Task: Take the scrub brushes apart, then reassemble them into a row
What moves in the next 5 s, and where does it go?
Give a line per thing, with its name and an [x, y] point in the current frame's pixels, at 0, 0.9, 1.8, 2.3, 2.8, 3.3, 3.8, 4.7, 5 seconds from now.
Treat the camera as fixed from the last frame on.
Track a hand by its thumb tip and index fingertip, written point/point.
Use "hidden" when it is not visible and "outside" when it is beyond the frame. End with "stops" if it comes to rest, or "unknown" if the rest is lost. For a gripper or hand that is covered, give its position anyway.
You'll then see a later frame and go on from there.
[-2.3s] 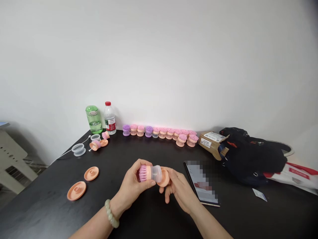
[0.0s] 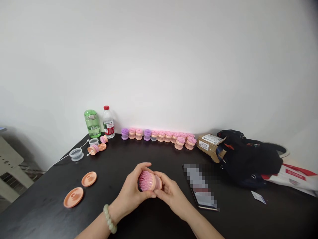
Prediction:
pink scrub brush with clear body: [148, 181] [161, 179] [162, 184] [160, 188] [155, 193] [163, 185] [164, 182] [161, 180] [162, 174]
peach round lid: [159, 182] [150, 178] [151, 183] [147, 187] [144, 190] [151, 182] [152, 182] [149, 179] [151, 172]
left hand: [158, 192]/[152, 166] [157, 189]/[150, 168] [159, 189]/[152, 181] [152, 175]/[149, 186] [150, 169]/[151, 194] [157, 190]/[155, 176] [159, 196]/[156, 173] [157, 191]/[151, 173] [155, 183]/[150, 168]
right hand: [152, 189]/[150, 175] [157, 188]/[160, 169] [159, 193]/[160, 178] [156, 195]/[158, 183] [160, 196]/[150, 200] [159, 193]/[163, 180] [159, 183]/[164, 183] [157, 189]/[159, 173] [160, 182]/[162, 168]

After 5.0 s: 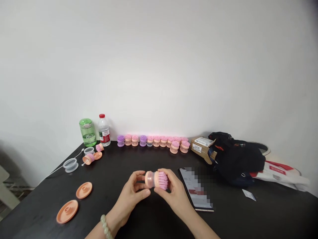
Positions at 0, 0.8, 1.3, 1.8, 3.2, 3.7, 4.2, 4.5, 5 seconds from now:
pink scrub brush with clear body: [158, 180] [172, 146] [174, 148] stops
peach round lid: [148, 179] hidden hidden [176, 152] stops
peach round lid: [67, 211] [67, 211] [67, 211] [67, 211] [66, 216] [113, 181] stops
clear plastic brush body: [71, 165] [71, 165] [71, 165] [71, 165] [71, 165] [71, 165] [82, 170] [96, 174] [69, 166]
left hand: [151, 189]/[146, 174] [144, 182]/[139, 172] [144, 181]/[140, 172] [142, 178]/[138, 172] [61, 237]/[70, 199] [102, 174]/[100, 161] [86, 169]/[83, 165] [101, 177]/[97, 169] [78, 160]/[70, 162]
right hand: [156, 188]/[157, 173] [164, 146]/[166, 142] [174, 146]/[173, 141] unknown

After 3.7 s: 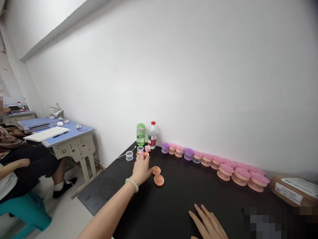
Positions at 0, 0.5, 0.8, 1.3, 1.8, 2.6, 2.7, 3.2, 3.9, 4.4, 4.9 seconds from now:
clear plastic brush body: [129, 155] [136, 160] [148, 167] [132, 154] [135, 155] [177, 190] [178, 193] [182, 204] [184, 204] stops
pink bristle brush head: [148, 149] [148, 149] [148, 149] [148, 149] [158, 159] [195, 194] [193, 197] [197, 217] [199, 211] stops
left hand: [152, 169]/[150, 157] [140, 161]/[138, 157] [152, 171]/[149, 163] [139, 151]/[133, 151] [140, 152]/[135, 149] [184, 204]/[183, 188] [186, 208]/[185, 191] [193, 219]/[185, 205] [179, 186]/[186, 182] [192, 215]/[192, 198] [188, 198]/[185, 201]

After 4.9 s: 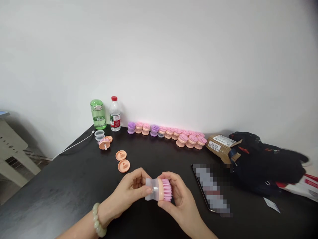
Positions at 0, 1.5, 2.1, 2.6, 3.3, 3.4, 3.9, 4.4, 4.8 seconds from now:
peach round lid: [124, 166] [122, 168] [160, 178] [160, 184] [160, 187] [160, 188] [162, 191] [158, 183] [159, 185]
clear plastic brush body: [152, 189] [115, 155] [151, 180] [155, 183] [154, 185] [153, 186] [157, 189] [152, 182] [154, 184]
pink bristle brush head: [165, 190] [104, 153] [139, 178] [143, 180] [143, 182] [143, 182] [145, 186] [141, 180] [143, 181]
left hand: [155, 189]/[151, 188] [121, 154]/[112, 142] [150, 187]/[143, 171] [156, 199]/[146, 177] [154, 197]/[145, 180] [155, 196]/[146, 181] [156, 206]/[150, 181] [154, 195]/[145, 174] [155, 196]/[146, 176]
right hand: [158, 202]/[161, 178] [122, 176]/[123, 166] [163, 188]/[158, 172] [157, 193]/[156, 172] [161, 189]/[156, 176] [161, 189]/[154, 179] [157, 191]/[159, 197] [157, 191]/[156, 170] [153, 193]/[153, 172]

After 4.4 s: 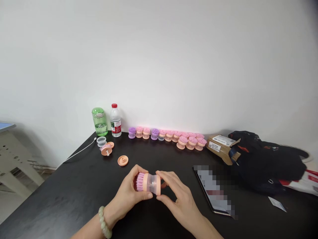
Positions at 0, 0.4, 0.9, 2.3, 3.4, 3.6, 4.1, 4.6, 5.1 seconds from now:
peach round lid: [158, 185] [159, 187] [156, 186] [181, 147] stops
peach round lid: [110, 145] [110, 145] [110, 145] [110, 145] [134, 151] stops
clear plastic brush body: [152, 183] [153, 185] hidden [182, 145] stops
pink bristle brush head: [142, 182] [143, 183] [148, 184] [183, 141] stops
clear plastic brush body: [101, 141] [101, 141] [101, 141] [100, 143] [125, 156] [130, 159] [138, 156] [152, 183] [156, 192]
pink bristle brush head: [106, 150] [106, 150] [106, 150] [106, 150] [132, 162] [142, 157] [158, 155] [165, 180] [168, 188]
left hand: [155, 197]/[147, 177] [157, 198]/[148, 179] [153, 198]/[150, 174] [106, 141]/[105, 138] [129, 166]/[132, 158] [134, 163]/[132, 147] [139, 163]/[140, 154] [168, 196]/[159, 177] [165, 198]/[163, 186]
right hand: [159, 193]/[157, 173] [155, 196]/[154, 175] [156, 194]/[148, 183] [158, 178]/[158, 169] [127, 162]/[128, 153] [138, 155]/[139, 149] [157, 155]/[160, 145] [163, 187]/[165, 169] [163, 194]/[162, 181]

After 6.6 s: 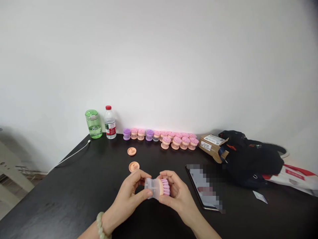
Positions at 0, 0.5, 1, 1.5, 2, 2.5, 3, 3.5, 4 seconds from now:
peach round lid: [134, 167] [134, 167] [134, 168] [145, 177] [155, 180] [155, 184] [155, 185] [154, 188] [158, 190]
clear plastic brush body: [152, 188] [146, 189] [115, 158] [134, 169] [144, 177] [148, 181] [147, 184] [147, 188] [152, 188]
pink bristle brush head: [164, 187] [154, 187] [108, 152] [127, 166] [135, 172] [138, 178] [138, 180] [138, 184] [143, 187]
left hand: [154, 189]/[152, 182] [155, 197]/[152, 180] [115, 152]/[113, 148] [133, 166]/[131, 162] [139, 169]/[141, 169] [146, 182]/[144, 176] [146, 186]/[144, 180] [147, 182]/[143, 186] [155, 199]/[149, 183]
right hand: [158, 198]/[160, 176] [153, 194]/[153, 173] [131, 177]/[131, 163] [146, 185]/[142, 169] [153, 187]/[153, 173] [150, 193]/[154, 174] [151, 196]/[153, 175] [149, 200]/[150, 177] [153, 180]/[153, 187]

